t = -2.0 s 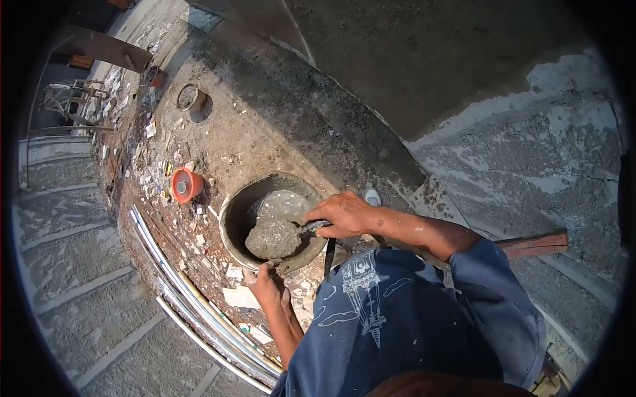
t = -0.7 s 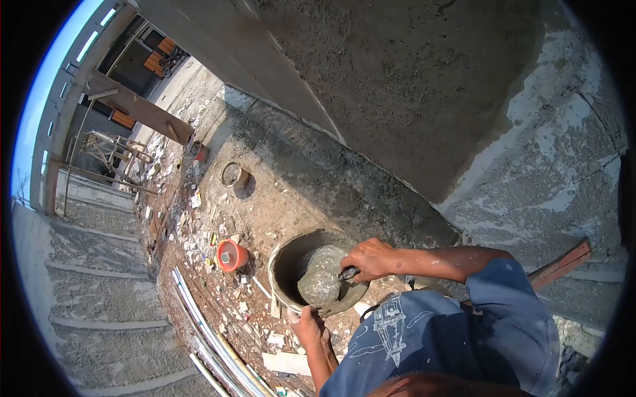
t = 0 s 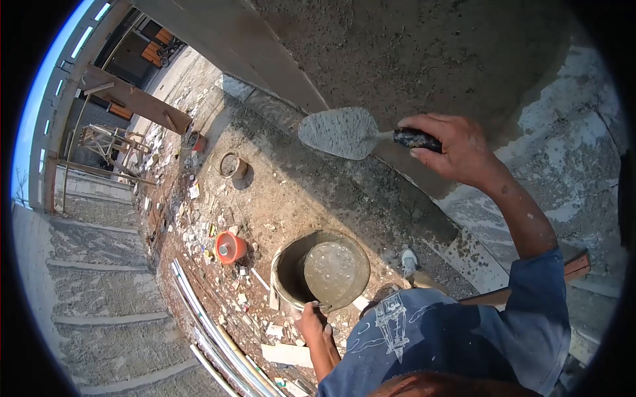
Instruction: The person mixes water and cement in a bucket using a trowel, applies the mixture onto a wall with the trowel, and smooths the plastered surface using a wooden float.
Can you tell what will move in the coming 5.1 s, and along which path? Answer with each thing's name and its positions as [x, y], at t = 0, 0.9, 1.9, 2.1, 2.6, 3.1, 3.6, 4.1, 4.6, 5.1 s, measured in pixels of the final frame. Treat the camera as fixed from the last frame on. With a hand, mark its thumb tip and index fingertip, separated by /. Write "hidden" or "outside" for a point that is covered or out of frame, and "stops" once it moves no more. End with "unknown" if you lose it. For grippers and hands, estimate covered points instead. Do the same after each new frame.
mortar-coated black bucket: [320, 271] [308, 274] [336, 274] [331, 289] [347, 282] [360, 245] [332, 279] [326, 289] [354, 263] [340, 292]
steel trowel with black handle: [366, 135] [324, 279] [364, 278] [348, 302] [424, 175] [386, 222] [350, 291] [486, 117] [384, 242] [357, 304]
left hand: [312, 303]/[306, 300] [298, 314]/[285, 306] [326, 310]/[313, 299] [323, 322]/[310, 312] [342, 307]/[331, 302] [352, 280]/[341, 267] [322, 313]/[310, 303] [313, 318]/[306, 316] [340, 302]/[326, 288] [329, 322]/[317, 311]
right hand: [419, 149]/[407, 126] [364, 271]/[348, 253] [385, 280]/[374, 269] [373, 301]/[361, 289] [432, 191]/[429, 184] [418, 224]/[403, 214] [379, 292]/[366, 278] [506, 157]/[501, 138] [413, 250]/[400, 242] [384, 306]/[374, 294]

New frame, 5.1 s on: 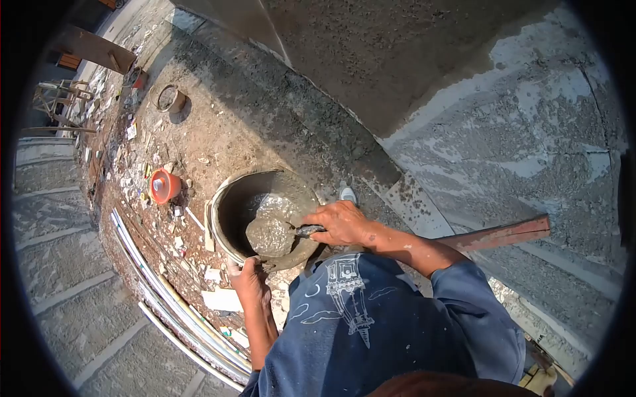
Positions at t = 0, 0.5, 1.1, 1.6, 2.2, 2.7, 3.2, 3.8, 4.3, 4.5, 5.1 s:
mortar-coated black bucket: [266, 218] [287, 204] [260, 167] [222, 224] [251, 184] [208, 196] [178, 227] [209, 204] [201, 191] [190, 199] [161, 207]
steel trowel with black handle: [286, 233] [433, 67] [304, 163] [248, 215] [308, 121] [249, 167] [186, 242] [340, 25] [226, 136] [241, 179] [163, 190]
left hand: [254, 256]/[241, 242] [277, 237]/[264, 224] [255, 218]/[240, 200] [213, 267]/[202, 261] [233, 224]/[223, 213] [209, 239]/[193, 223] [179, 276]/[173, 270] [201, 247]/[190, 240] [202, 236]/[188, 224] [196, 242]/[182, 233] [161, 267]/[157, 263]
right hand: [317, 236]/[306, 221] [456, 97]/[454, 80] [334, 170]/[317, 152] [287, 206]/[273, 196] [359, 141]/[350, 121] [281, 170]/[272, 156] [215, 234]/[201, 216] [406, 64]/[403, 30] [259, 150]/[242, 138] [267, 174]/[250, 159] [203, 166]/[194, 147]

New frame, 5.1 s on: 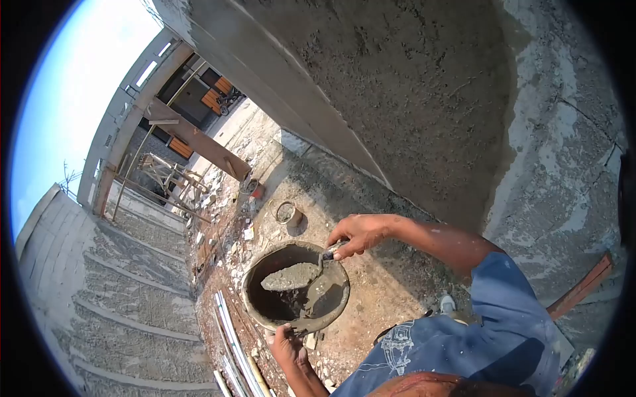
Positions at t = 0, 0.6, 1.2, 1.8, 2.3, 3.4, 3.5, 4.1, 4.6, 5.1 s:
mortar-coated black bucket: [295, 287] [334, 292] [301, 327] [274, 309] [315, 291] [281, 350] [283, 346] [360, 297] [348, 314] [313, 341]
steel trowel with black handle: [308, 271] [380, 250] [335, 323] [284, 226] [345, 226] [294, 362] [301, 352] [431, 249] [344, 329] [347, 331]
left hand: [284, 324]/[281, 322] [323, 321]/[314, 314] [300, 351]/[293, 345] [273, 342]/[269, 342] [308, 323]/[298, 316] [278, 385]/[274, 379] [280, 381]/[279, 377] [348, 331]/[339, 323] [346, 344]/[336, 335] [315, 367]/[307, 360]
right hand: [337, 260]/[330, 250] [417, 261]/[411, 244] [353, 324]/[342, 312] [306, 207]/[308, 209] [384, 228]/[378, 217] [321, 356]/[312, 344] [331, 343]/[324, 331] [473, 260]/[466, 242] [369, 331]/[369, 326] [370, 326]/[359, 313]

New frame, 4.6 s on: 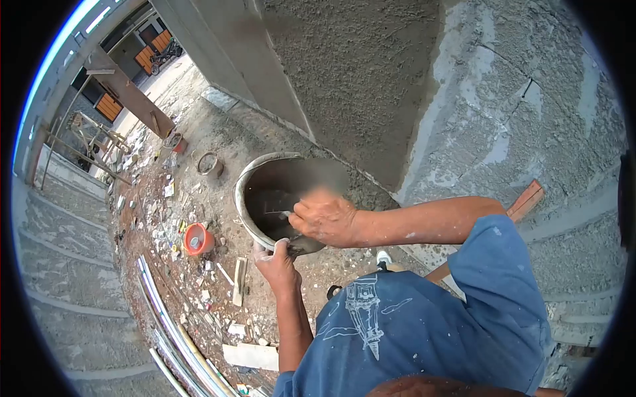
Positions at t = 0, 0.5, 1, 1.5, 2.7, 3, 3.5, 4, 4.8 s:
mortar-coated black bucket: [284, 201] [249, 230] [223, 200] [264, 178] [235, 205] [210, 188] [248, 171] [281, 179] [273, 197]
steel trowel with black handle: [282, 214] [285, 226] [236, 175] [342, 35] [258, 224] [256, 110] [324, 61] [313, 117] [298, 203]
left hand: [284, 239]/[272, 230] [253, 265]/[243, 258] [219, 254]/[203, 247] [257, 223]/[240, 216] [229, 259]/[211, 249] [206, 251]/[184, 244] [243, 218]/[225, 211] [279, 219]/[268, 208] [267, 237]/[258, 229]
right hand: [308, 215]/[308, 209] [307, 218]/[294, 207] [276, 161]/[268, 158] [390, 42]/[384, 30] [289, 216]/[273, 202] [289, 89]/[285, 97] [381, 66]/[371, 51] [320, 163]/[314, 156] [327, 194]/[311, 183]

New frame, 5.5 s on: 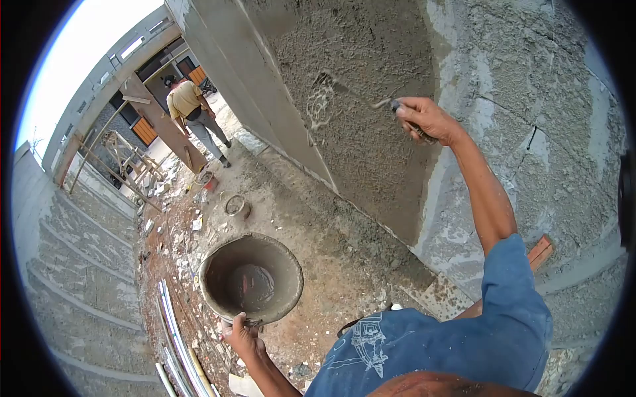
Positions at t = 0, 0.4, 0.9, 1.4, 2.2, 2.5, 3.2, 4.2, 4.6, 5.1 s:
mortar-coated black bucket: [250, 279] [268, 318] [260, 355] [233, 373] [253, 348] [248, 320] [247, 295] stops
steel trowel with black handle: [373, 102] [369, 207] [275, 347] [244, 368] [262, 344] [258, 316] [252, 296] stops
wooden plastering float: [251, 324] [251, 324] [251, 324] [251, 324] [257, 318] [282, 299] [305, 291] [454, 56] [407, 51] [384, 52]
left hand: [242, 316]/[230, 306] [265, 340]/[260, 338] [262, 376]/[260, 372] [242, 392]/[240, 392] [254, 364]/[256, 367] [250, 336]/[251, 337] [254, 332]/[256, 336] [306, 298]/[306, 301] [321, 288]/[320, 290] [313, 271]/[312, 275]
right hand: [404, 118]/[398, 124] [382, 233]/[381, 214] [311, 295]/[312, 285] [349, 319]/[350, 319] [258, 312]/[256, 311] [290, 298]/[288, 294] [304, 294]/[316, 291] [459, 93]/[464, 92] [423, 84]/[436, 78] [401, 85]/[418, 81]

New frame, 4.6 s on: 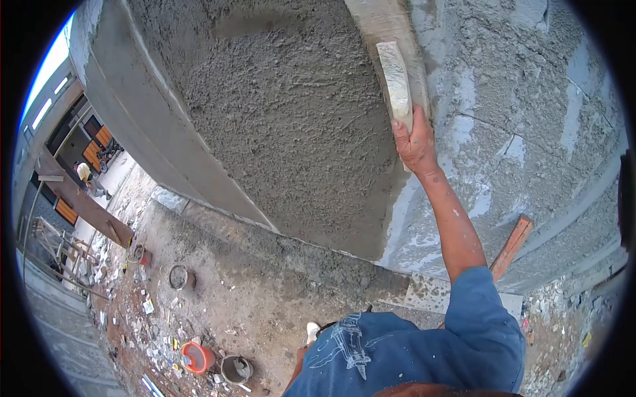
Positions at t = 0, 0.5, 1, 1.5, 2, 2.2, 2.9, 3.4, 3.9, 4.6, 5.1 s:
wooden plastering float: [395, 74] [355, 76] [319, 56] [297, 28] [252, 33] [387, 42] outside [436, 10] outside outside outside
left hand: [315, 343]/[313, 344] [300, 331]/[299, 334] [281, 307]/[285, 313] [288, 300]/[292, 303] [277, 299]/[280, 305] [285, 298]/[286, 304] [288, 255]/[291, 263] [289, 263]/[293, 267] [295, 270]/[296, 273] [303, 275]/[304, 279] [298, 273]/[299, 277]
right hand: [404, 113]/[410, 100] [371, 116]/[387, 106] [338, 92]/[356, 87] [307, 59]/[328, 54] [274, 62]/[299, 52] [357, 89]/[380, 87] [404, 16]/[442, 21] [402, 41]/[436, 43] outside outside/[436, 6] outside/[435, 7]

